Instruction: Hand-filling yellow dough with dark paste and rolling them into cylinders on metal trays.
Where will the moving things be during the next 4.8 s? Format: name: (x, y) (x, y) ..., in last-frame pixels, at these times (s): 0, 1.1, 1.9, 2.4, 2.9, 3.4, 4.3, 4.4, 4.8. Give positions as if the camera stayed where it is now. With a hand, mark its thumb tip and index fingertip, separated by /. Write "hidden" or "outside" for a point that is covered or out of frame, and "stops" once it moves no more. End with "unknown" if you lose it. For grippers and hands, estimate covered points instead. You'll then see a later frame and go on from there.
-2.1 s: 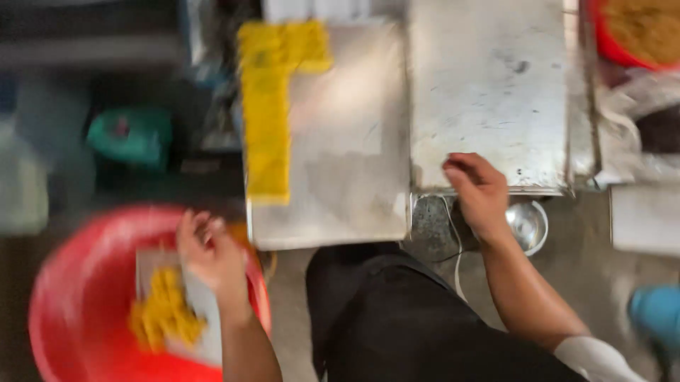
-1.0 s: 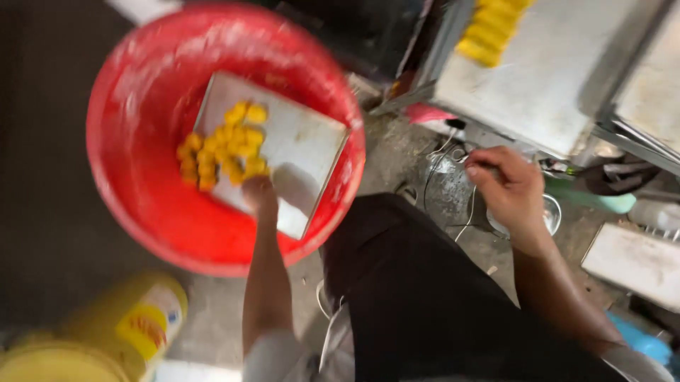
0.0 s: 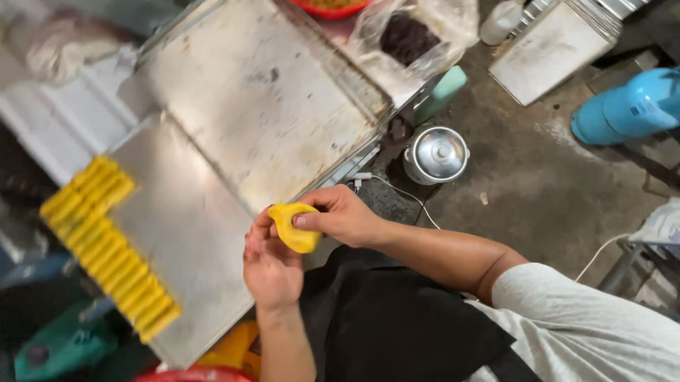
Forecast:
yellow dough piece: (294, 226) (285, 218) (261, 184) (311, 163) (361, 106) (320, 106) (345, 130) (333, 130) (272, 129)
small lump of dark paste: hidden hidden hidden (451, 33) (384, 101) (317, 111) (344, 132) (332, 131) (273, 129)
left hand: (251, 233)/(271, 211) (281, 229)/(274, 218) (255, 187)/(252, 177) (301, 170)/(295, 157) (353, 113)/(346, 99) (299, 104)/(314, 97) (345, 156)/(331, 117) (333, 163)/(318, 115) (277, 166)/(261, 109)
right hand: (293, 229)/(294, 225) (421, 12)/(422, 3) (440, 31)/(441, 30) (453, 33)/(451, 20) (387, 115)/(381, 94) (342, 95)/(339, 78) (351, 128)/(344, 105) (333, 127)/(331, 110) (289, 152)/(274, 92)

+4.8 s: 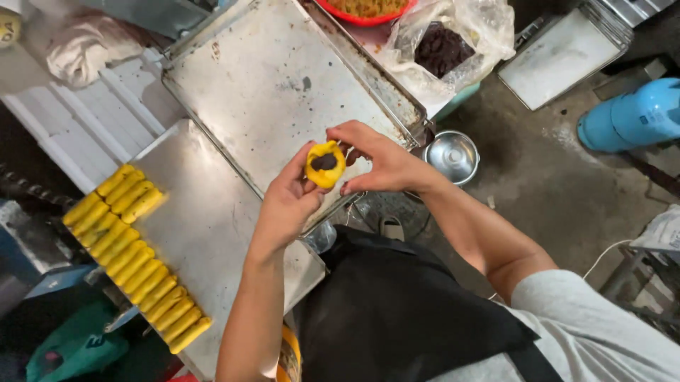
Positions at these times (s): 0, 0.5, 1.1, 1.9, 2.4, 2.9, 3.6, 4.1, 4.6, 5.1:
yellow dough piece: (325, 164) (331, 151) (324, 154) (314, 151) (307, 163) (312, 146) (318, 149) (313, 152) (317, 159) (329, 161)
left hand: (325, 197)/(310, 140) (317, 157)/(320, 139) (319, 102)/(284, 88) (376, 173)/(338, 153) (372, 174)/(334, 158) (336, 179)/(321, 161) (329, 178)/(325, 165) (313, 169)/(308, 149) (317, 170)/(306, 160) (334, 168)/(311, 157)
right hand: (342, 187)/(328, 127) (333, 171)/(333, 137) (347, 137)/(343, 125) (334, 133)/(332, 126) (260, 155)/(274, 145) (344, 158)/(326, 151) (352, 152)/(337, 150) (320, 144)/(309, 146) (322, 162)/(313, 150) (343, 166)/(327, 151)

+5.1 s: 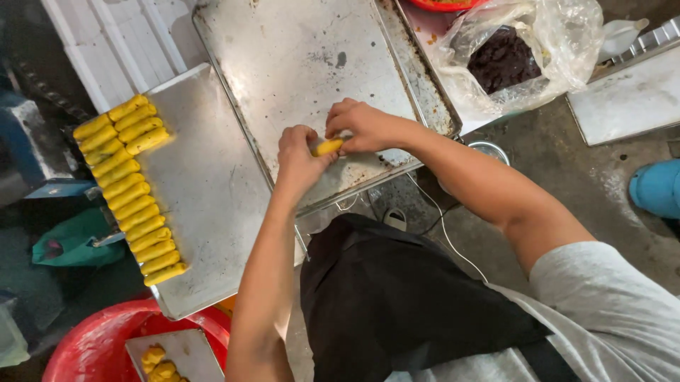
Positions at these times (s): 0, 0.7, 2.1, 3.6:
yellow dough piece: (328, 146) hidden (348, 99) (203, 164)
left hand: (333, 154)/(313, 137) (363, 84)/(335, 59) (356, 68)/(321, 42) (200, 173)/(193, 160)
right hand: (341, 156)/(330, 136) (373, 102)/(375, 76) (379, 108)/(380, 84) (224, 168)/(214, 156)

